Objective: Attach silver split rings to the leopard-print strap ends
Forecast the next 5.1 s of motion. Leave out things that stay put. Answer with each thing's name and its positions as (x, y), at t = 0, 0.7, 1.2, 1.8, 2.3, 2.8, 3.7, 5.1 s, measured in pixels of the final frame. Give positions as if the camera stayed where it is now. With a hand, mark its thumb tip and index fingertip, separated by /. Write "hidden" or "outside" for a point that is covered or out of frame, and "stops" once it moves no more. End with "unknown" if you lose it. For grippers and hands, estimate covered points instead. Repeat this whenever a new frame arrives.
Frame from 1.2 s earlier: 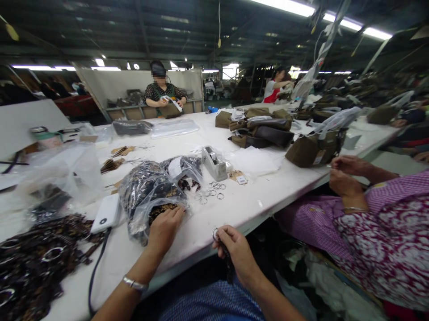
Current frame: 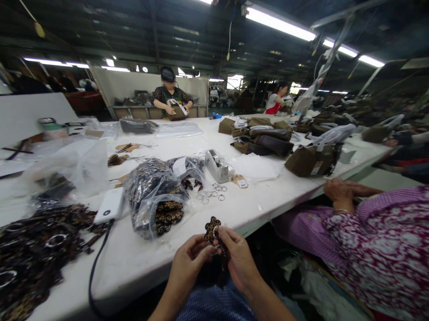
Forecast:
silver split ring with braided strap: (217, 233) (219, 237) (218, 238) (193, 246) (38, 244) hidden hidden hidden
leopard-print bear charm: (212, 229) (192, 228) (212, 244) (187, 252) (15, 262) hidden hidden hidden
bunch of assembled strap keychains: (37, 254) (37, 254) (37, 254) (37, 254) (37, 254) (45, 262) (27, 258) hidden
left hand: (213, 245)/(212, 238) (199, 244)/(199, 238) (211, 248)/(215, 248) (184, 248)/(185, 253) (2, 258)/outside (28, 280)/outside outside unknown
right hand: (220, 229)/(214, 231) (222, 230)/(218, 238) (221, 232)/(217, 239) (193, 238)/(194, 249) (29, 243)/(32, 241) (22, 263)/(44, 222) outside unknown

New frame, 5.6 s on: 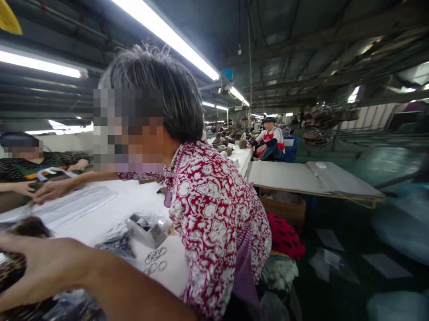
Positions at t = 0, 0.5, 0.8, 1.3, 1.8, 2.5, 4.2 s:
bunch of assembled strap keychains: hidden (25, 283) (73, 261) (134, 220) (168, 209) (185, 205) (186, 161)

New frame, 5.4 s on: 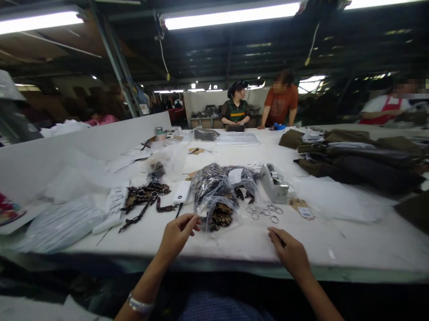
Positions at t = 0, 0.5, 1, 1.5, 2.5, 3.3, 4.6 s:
leopard-print bear charm: hidden hidden hidden (259, 227) (263, 239) (259, 257) (264, 261)
silver split ring: hidden hidden (275, 215) (265, 244) (271, 244) (262, 244) (270, 257)
left hand: (200, 219)/(204, 220) (224, 207)/(230, 206) (236, 215)/(236, 213) (257, 224)/(257, 224) (254, 238)/(256, 239) (261, 250)/(263, 253) (261, 258)/(267, 259)
right hand: (273, 235)/(269, 231) (277, 232)/(270, 227) (274, 218)/(273, 213) (269, 237)/(265, 238) (276, 242)/(272, 241) (275, 246)/(266, 246) (271, 247)/(273, 257)

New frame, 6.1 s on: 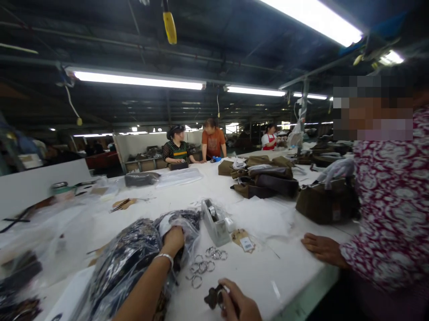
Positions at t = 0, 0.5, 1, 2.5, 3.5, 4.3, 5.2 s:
leopard-print bear charm: (214, 298) (213, 296) (213, 294) (218, 292) (219, 312) outside (192, 299)
silver split ring: (222, 297) (222, 294) (221, 291) (227, 290) (221, 304) outside (185, 292)
bunch of brown braided straps: (181, 245) hidden hidden (167, 320) stops

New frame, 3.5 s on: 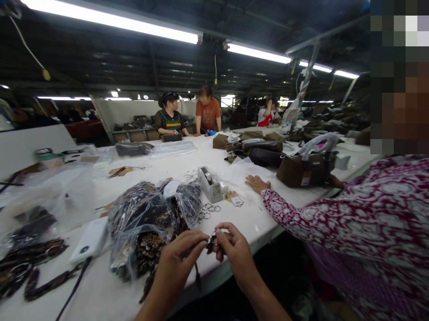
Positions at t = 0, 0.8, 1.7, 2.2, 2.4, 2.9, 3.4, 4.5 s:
leopard-print bear charm: (212, 244) (211, 283) (194, 234) (19, 305) stops
silver split ring: (214, 238) (217, 267) (197, 225) (16, 276) stops
brown braided strap: (198, 270) (208, 301) (190, 257) (51, 296) stops
silver split ring: hidden hidden hidden hidden hidden (207, 214) (214, 216) (213, 224)
left hand: (203, 244)/(208, 242) (206, 271)/(210, 268) (178, 238)/(177, 232) unknown
right hand: (218, 229)/(216, 230) (208, 266)/(205, 262) (158, 245)/(160, 238) (122, 234)/(115, 233) (197, 203)/(196, 206) (206, 215)/(207, 215) (214, 214)/(213, 216) (215, 222)/(214, 219)

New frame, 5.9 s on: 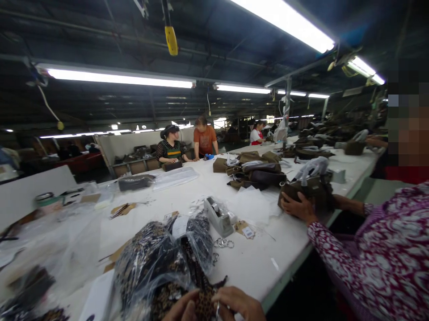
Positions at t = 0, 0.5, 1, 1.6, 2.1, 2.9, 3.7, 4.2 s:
silver split ring: (212, 300) (212, 289) (213, 304) outside outside outside outside outside
leopard-print bear charm: hidden (201, 293) (190, 302) outside outside outside outside outside

